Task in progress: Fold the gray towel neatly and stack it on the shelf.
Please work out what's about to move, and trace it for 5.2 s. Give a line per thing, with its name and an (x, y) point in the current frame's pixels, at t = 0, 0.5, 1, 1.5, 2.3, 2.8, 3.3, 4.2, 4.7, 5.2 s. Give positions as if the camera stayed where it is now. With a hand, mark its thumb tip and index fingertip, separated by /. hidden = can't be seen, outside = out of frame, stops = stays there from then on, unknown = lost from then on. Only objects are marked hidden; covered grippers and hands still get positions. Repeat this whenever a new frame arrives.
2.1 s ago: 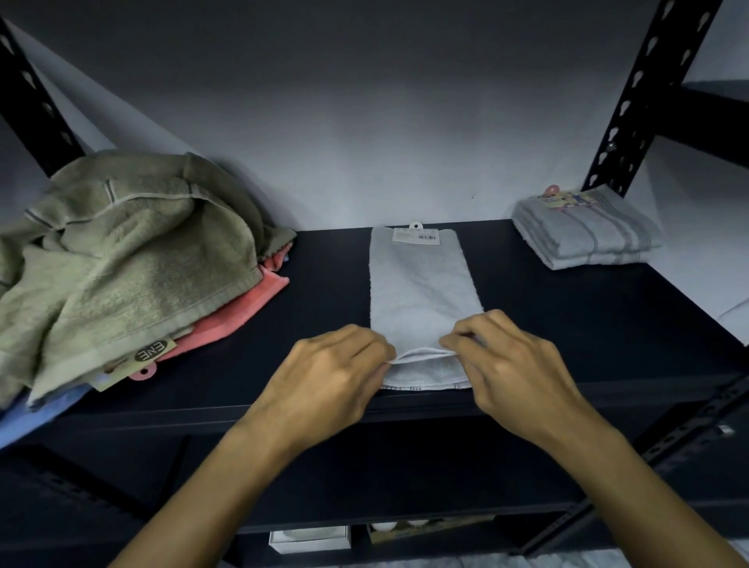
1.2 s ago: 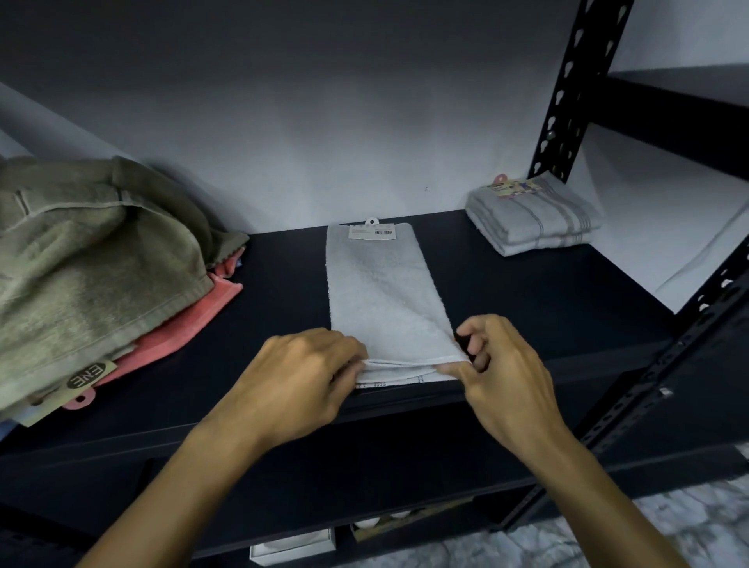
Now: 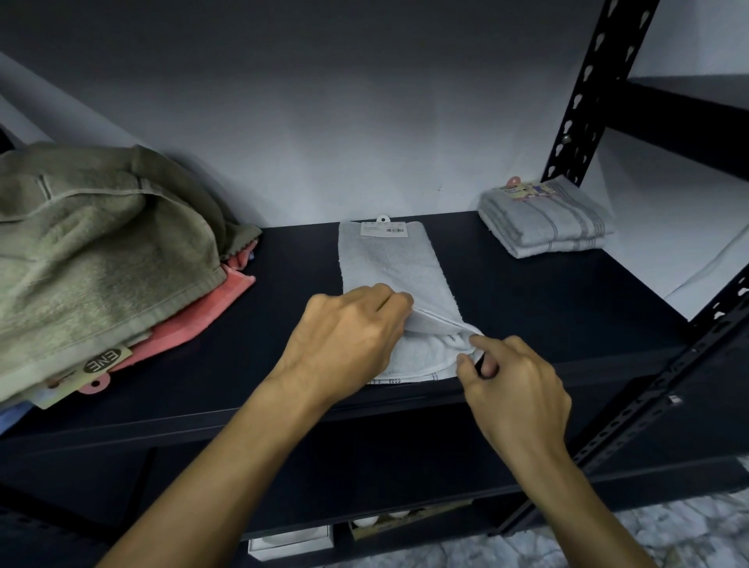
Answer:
gray striped face towel: (401, 288) (406, 283) (405, 294) (401, 296) (402, 297) (403, 297) (406, 298) (403, 299) (402, 307) (393, 262)
left hand: (388, 306)/(392, 309) (391, 303)/(397, 307) (372, 328)/(399, 321) (399, 368)/(397, 343) (355, 366)/(359, 367) (370, 361)/(372, 363) (364, 366)/(365, 366) (386, 402)/(376, 358) (361, 381)/(373, 362) (350, 212)/(343, 229)
right hand: (462, 355)/(466, 342) (455, 362)/(481, 351) (459, 340)/(469, 336) (476, 334)/(475, 332) (473, 355)/(476, 366) (478, 354)/(489, 356) (486, 365)/(490, 369) (448, 399)/(442, 333) (464, 383)/(446, 355) (425, 215)/(423, 221)

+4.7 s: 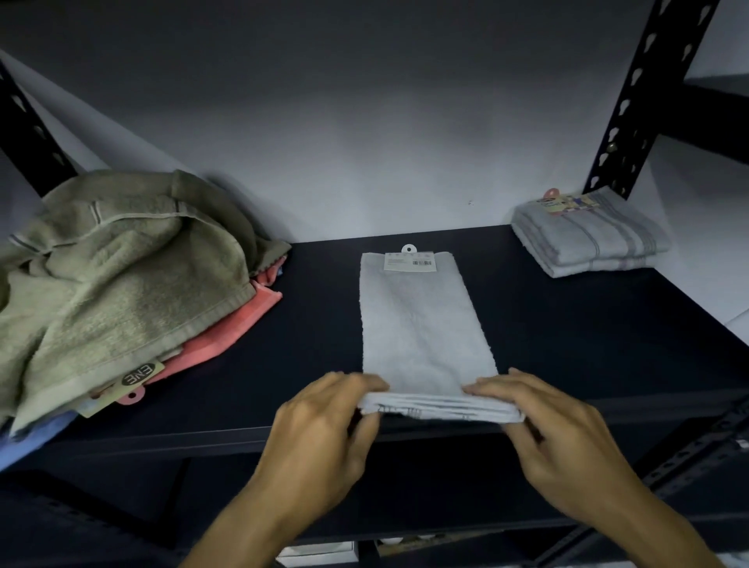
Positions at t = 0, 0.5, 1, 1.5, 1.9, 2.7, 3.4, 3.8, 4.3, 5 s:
gray striped face towel: (423, 334) (417, 282) (416, 292) (426, 278) (428, 262) (418, 325) (403, 319) (406, 317) (400, 323) (425, 324)
left hand: (377, 410)/(389, 390) (374, 231)/(367, 248) (376, 254)/(368, 268) (389, 245)/(381, 243) (370, 278)/(381, 252) (404, 304)/(398, 267) (374, 300)/(392, 276) (358, 321)/(355, 311) (334, 316)/(374, 275) (409, 378)/(394, 358)
right hand: (488, 417)/(468, 386) (452, 234)/(449, 239) (437, 250)/(455, 264) (445, 237)/(450, 229) (494, 278)/(480, 264) (424, 291)/(421, 266) (407, 312)/(417, 304) (443, 342)/(425, 330) (415, 352)/(406, 332) (445, 368)/(444, 317)

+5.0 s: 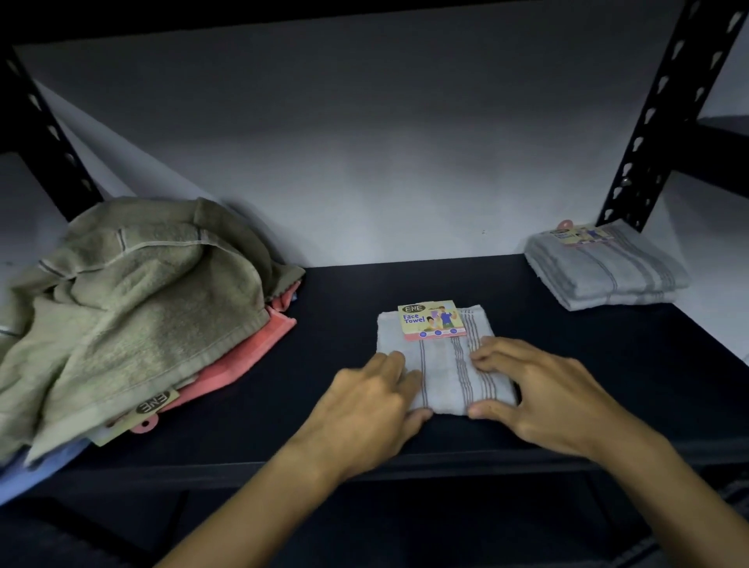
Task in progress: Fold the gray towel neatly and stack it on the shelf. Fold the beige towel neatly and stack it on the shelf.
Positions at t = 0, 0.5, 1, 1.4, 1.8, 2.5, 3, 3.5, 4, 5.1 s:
gray striped face towel: (442, 358) (445, 361) (444, 360) (448, 349) (505, 311) (623, 240) (628, 240) (612, 255) (611, 245) hidden
left hand: (427, 414)/(409, 391) (403, 333)/(370, 349) (408, 340)/(386, 359) (408, 328)/(390, 333) (454, 295)/(430, 263) (582, 228)/(552, 223) (605, 219)/(577, 190) (603, 264)/(577, 237) (588, 247)/(569, 221) (156, 321)/(112, 281)
right hand: (463, 406)/(461, 350) (486, 330)/(502, 348) (467, 345)/(491, 359) (474, 335)/(491, 341) (532, 294)/(539, 291) (653, 217)/(644, 225) (661, 215)/(657, 202) (629, 253)/(620, 232) (633, 237)/(623, 231) (190, 290)/(180, 276)

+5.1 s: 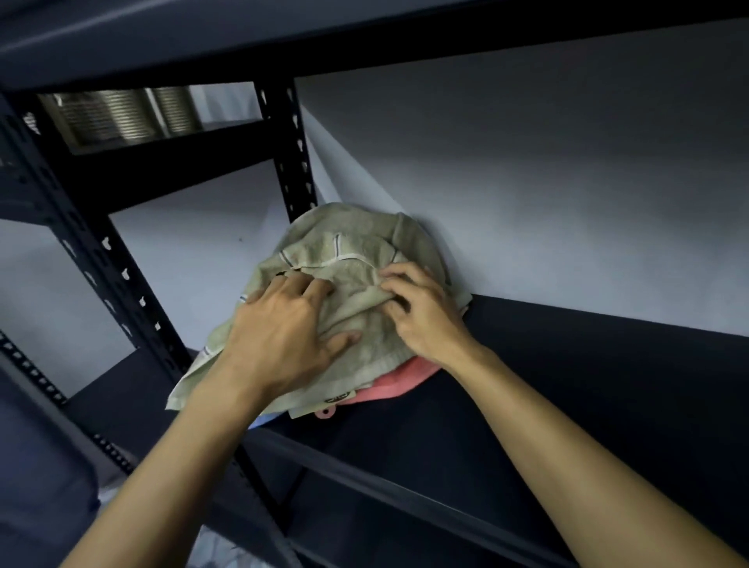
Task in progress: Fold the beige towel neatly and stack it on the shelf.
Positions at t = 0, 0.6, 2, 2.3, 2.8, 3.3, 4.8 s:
beige towel with navy stripes: (334, 322) (356, 282) (736, 375) (699, 372) (702, 327) (696, 351) (636, 418)
left hand: (364, 328)/(333, 281) (326, 274)/(312, 273) (683, 288)/(662, 243) (724, 255)/(714, 254) (744, 165)/(735, 174) (681, 222)/(696, 224) (583, 402)/(587, 398)
right hand: (383, 300)/(377, 285) (414, 249)/(406, 246) outside outside outside outside outside/(665, 471)

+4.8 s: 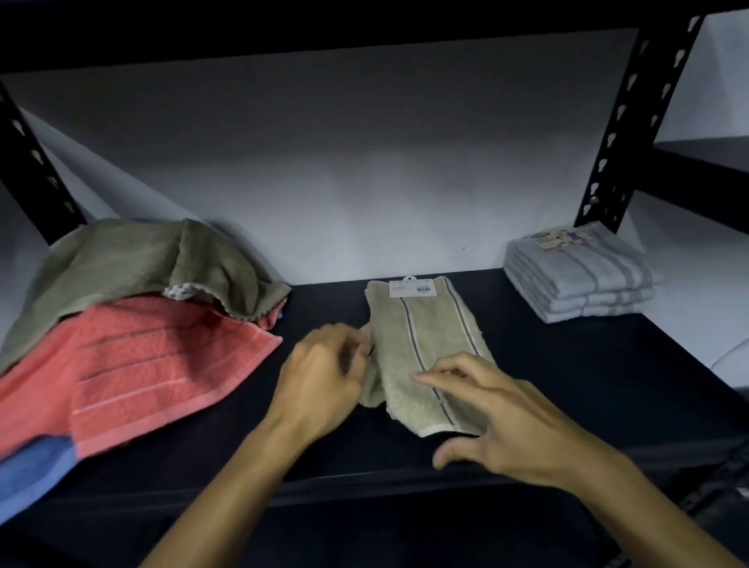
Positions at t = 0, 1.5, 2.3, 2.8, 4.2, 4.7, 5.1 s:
beige towel with navy stripes: (425, 349) (466, 371) (448, 370) (435, 383) (439, 376) (441, 381) (441, 386)
left hand: (361, 347)/(365, 343) (440, 366)/(460, 362) (424, 390)/(405, 403) (369, 403)/(359, 425) (357, 442)/(349, 455) (351, 454)/(350, 458) (353, 453)/(348, 458)
right hand: (429, 463)/(407, 376) (517, 376)/(500, 312) (453, 321)/(458, 337) (457, 323)/(454, 326) (402, 464)/(381, 433) (377, 452)/(375, 453) (389, 476)/(371, 455)

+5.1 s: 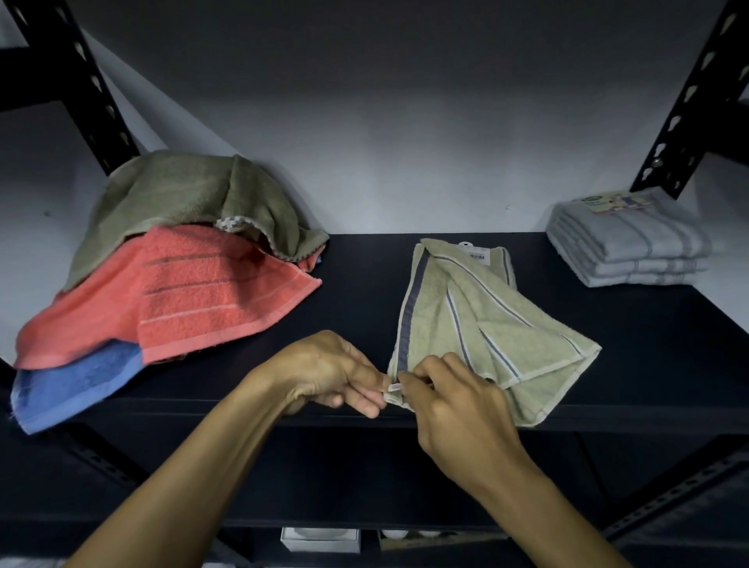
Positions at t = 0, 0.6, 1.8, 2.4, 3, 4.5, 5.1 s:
left hand: (393, 383)/(386, 388) (383, 383)/(378, 387) (455, 341)/(435, 304) (399, 251)/(400, 258) (415, 242)/(417, 251) (403, 225)/(394, 242) (408, 229)/(393, 244)
right hand: (423, 409)/(408, 388) (421, 431)/(399, 397) (446, 278)/(447, 248) (438, 256)/(428, 255) (443, 240)/(443, 247) (441, 240)/(437, 249) (469, 220)/(469, 215)

